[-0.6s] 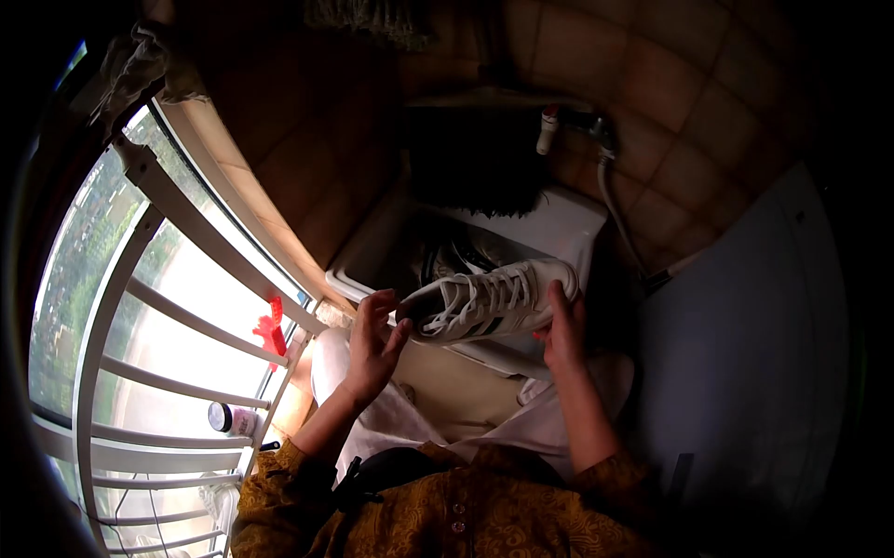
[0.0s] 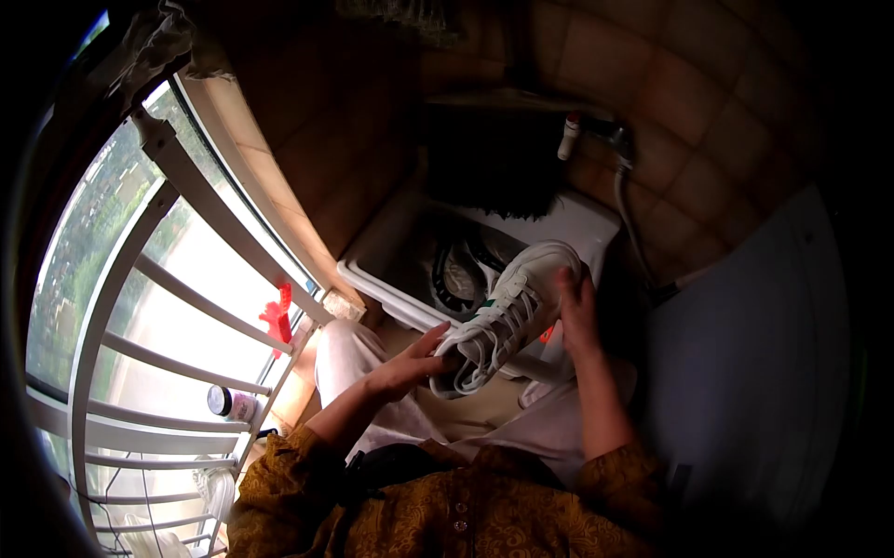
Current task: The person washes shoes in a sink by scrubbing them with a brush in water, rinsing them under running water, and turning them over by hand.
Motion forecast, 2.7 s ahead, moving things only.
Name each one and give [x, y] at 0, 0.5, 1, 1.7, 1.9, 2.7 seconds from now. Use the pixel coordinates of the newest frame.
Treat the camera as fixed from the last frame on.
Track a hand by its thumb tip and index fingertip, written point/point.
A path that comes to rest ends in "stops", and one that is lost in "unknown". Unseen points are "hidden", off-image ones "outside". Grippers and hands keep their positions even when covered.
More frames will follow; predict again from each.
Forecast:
white sneaker with green stripes: [506, 315] [483, 295] [470, 287] [406, 276] [404, 274] [414, 272]
orange-red scrubbing brush: [548, 332] [548, 332] [548, 332] [548, 332] [548, 332] [565, 279]
left hand: [452, 365]/[458, 329] [462, 351]/[452, 327] [455, 339]/[444, 328] [398, 298]/[411, 305] [400, 299]/[404, 305] [397, 288]/[412, 294]
right hand: [564, 269]/[561, 257] [494, 332]/[529, 283] [499, 307]/[506, 278] [506, 315]/[525, 284] [507, 311]/[516, 276] [543, 299]/[527, 297]

